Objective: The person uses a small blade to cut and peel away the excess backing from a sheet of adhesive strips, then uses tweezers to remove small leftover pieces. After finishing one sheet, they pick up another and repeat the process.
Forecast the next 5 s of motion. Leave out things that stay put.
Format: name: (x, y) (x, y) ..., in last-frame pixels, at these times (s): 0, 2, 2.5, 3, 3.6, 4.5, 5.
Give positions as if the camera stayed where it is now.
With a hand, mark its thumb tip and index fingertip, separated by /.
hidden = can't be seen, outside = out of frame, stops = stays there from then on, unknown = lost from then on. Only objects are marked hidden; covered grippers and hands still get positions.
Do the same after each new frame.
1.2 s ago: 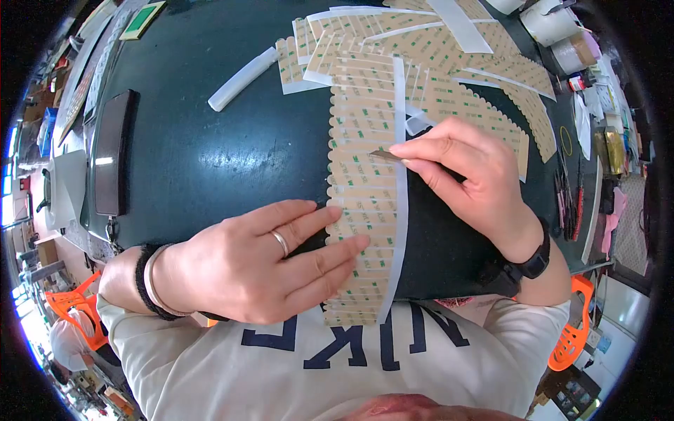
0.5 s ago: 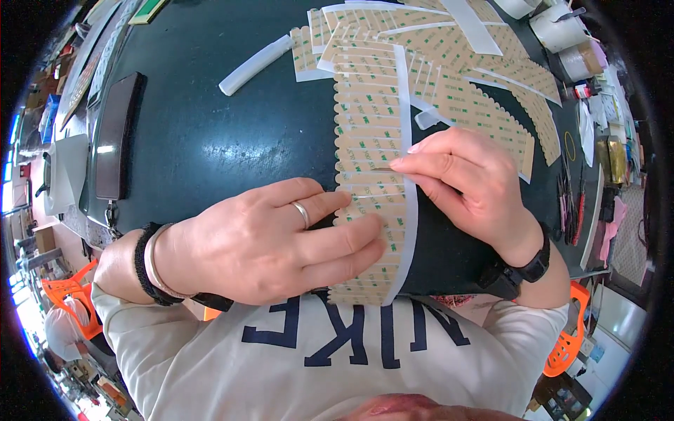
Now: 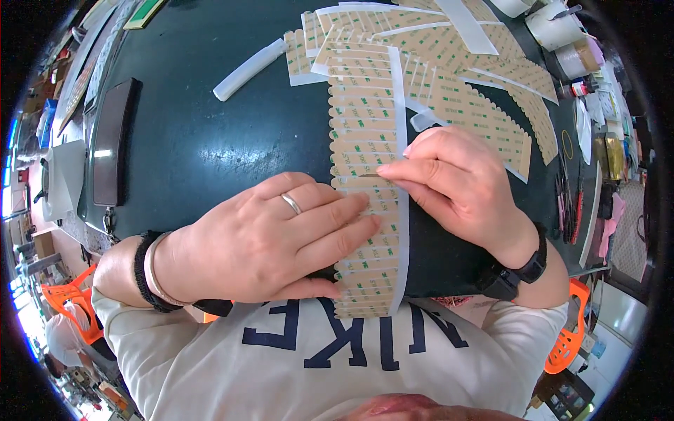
small metal blade: (372, 175) (380, 176) (385, 174) (390, 173) (381, 169) (367, 163) (368, 162)
right hand: (402, 184)/(387, 170) (411, 184)/(395, 171) (415, 183)/(407, 173) (419, 179)/(404, 165) unknown

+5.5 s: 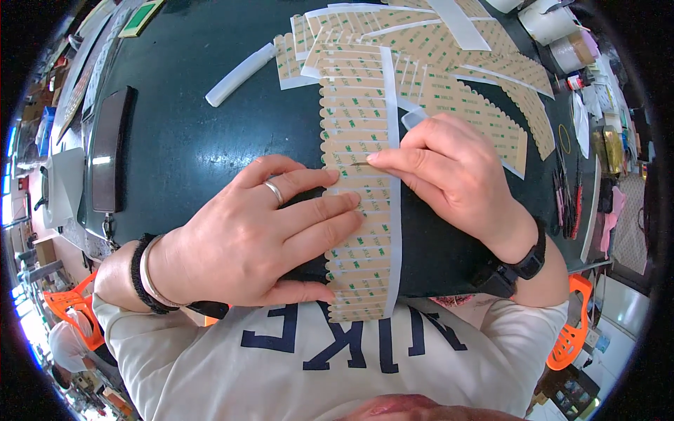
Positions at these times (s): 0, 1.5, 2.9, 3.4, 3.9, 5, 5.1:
small metal blade: (362, 163) (386, 163) (362, 166) (362, 165) (361, 166) (371, 165) (373, 164)
right hand: (393, 173)/(376, 160) (420, 169)/(401, 160) (391, 174)/(374, 161) (391, 173)/(374, 162) (392, 175)/(373, 162) (406, 171)/(383, 161) (406, 170)/(383, 160)

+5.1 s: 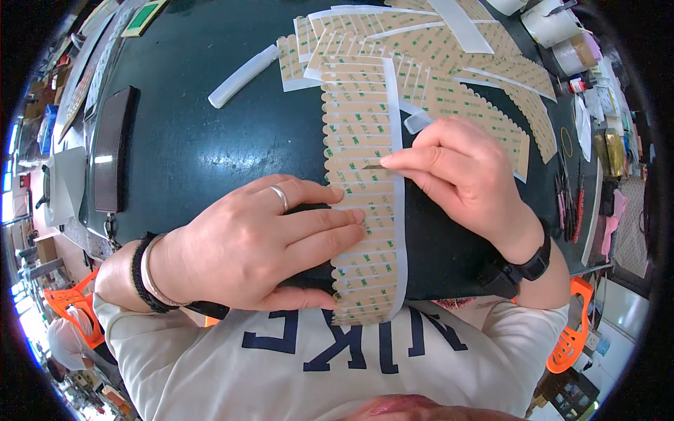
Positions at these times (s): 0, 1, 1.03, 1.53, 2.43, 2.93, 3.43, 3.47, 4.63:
left hand: (325, 297)/(353, 232) (327, 297)/(353, 231) (327, 297)/(353, 231) (327, 297)/(355, 232) (324, 295)/(353, 230) (323, 300)/(354, 232) (326, 296)/(351, 236) (326, 296)/(351, 237) (318, 234)/(340, 199)
right hand: (408, 173)/(385, 163) (394, 176)/(377, 165) (395, 177)/(376, 165) (401, 176)/(380, 165) (415, 174)/(392, 164) (420, 173)/(401, 164) (405, 161)/(389, 151) (405, 161)/(389, 150) (401, 169)/(385, 155)

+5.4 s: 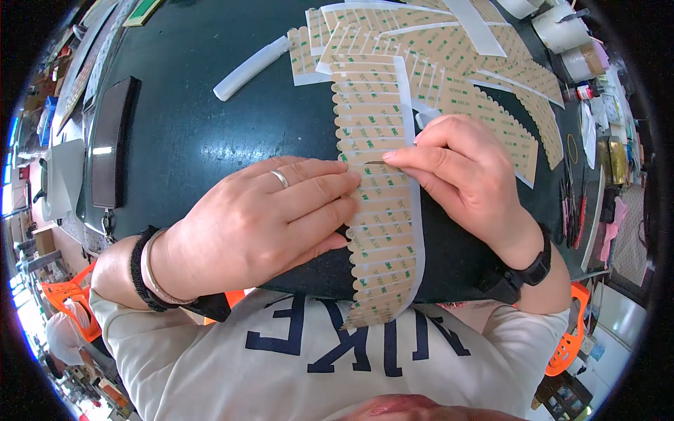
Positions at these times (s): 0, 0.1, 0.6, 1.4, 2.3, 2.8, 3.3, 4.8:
tan adhesive strip sheet with white edge: (381, 191) (381, 191) (380, 191) (380, 193) (379, 194) (382, 203) stops
small metal blade: (376, 162) (376, 162) (377, 162) (385, 163) (395, 163) (389, 163) (381, 168) (393, 169)
left hand: (328, 245)/(352, 202) (328, 245)/(352, 202) (328, 246)/(354, 201) (327, 248)/(348, 201) (326, 256)/(353, 200) (329, 274)/(353, 224) (329, 272)/(352, 223) (328, 269)/(353, 222)
right hand: (408, 171)/(392, 157) (408, 171)/(392, 158) (411, 171)/(393, 156) (420, 170)/(400, 159) (430, 167)/(414, 157) (418, 168)/(402, 155) (410, 175)/(394, 163) (425, 175)/(409, 165)

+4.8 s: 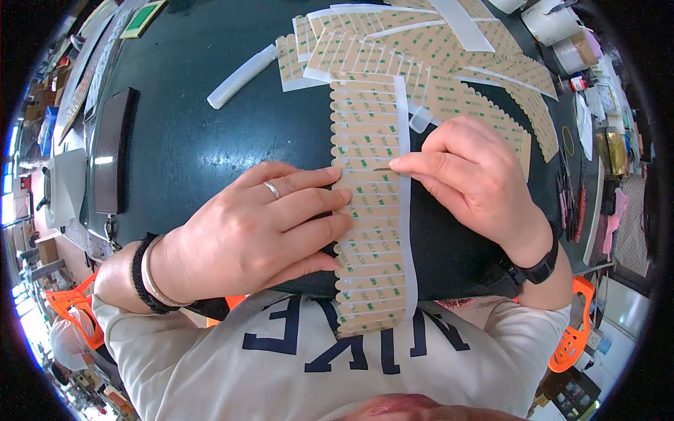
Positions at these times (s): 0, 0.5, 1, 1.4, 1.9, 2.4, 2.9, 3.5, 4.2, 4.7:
small metal blade: (383, 168) (392, 167) (373, 159) (370, 158) (369, 158) (368, 157) (370, 157) (372, 157) (382, 158) (388, 158)
left hand: (322, 269)/(344, 222) (323, 270)/(344, 222) (327, 275)/(341, 224) stops
right hand: (416, 174)/(399, 164) (420, 169)/(404, 160) (402, 167)/(385, 152) stops

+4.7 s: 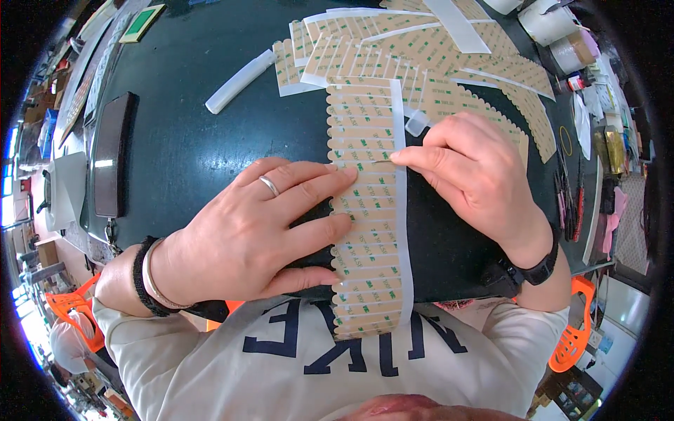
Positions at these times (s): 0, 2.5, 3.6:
tan adhesive strip sheet with white edge: (369, 208) (369, 229) (369, 230)
small metal blade: (384, 161) (378, 179) (395, 178)
left hand: (326, 280)/(345, 222) (325, 295)/(348, 233) (325, 293)/(347, 231)
right hand: (416, 166)/(400, 156) (410, 184)/(393, 176) (428, 183)/(411, 172)

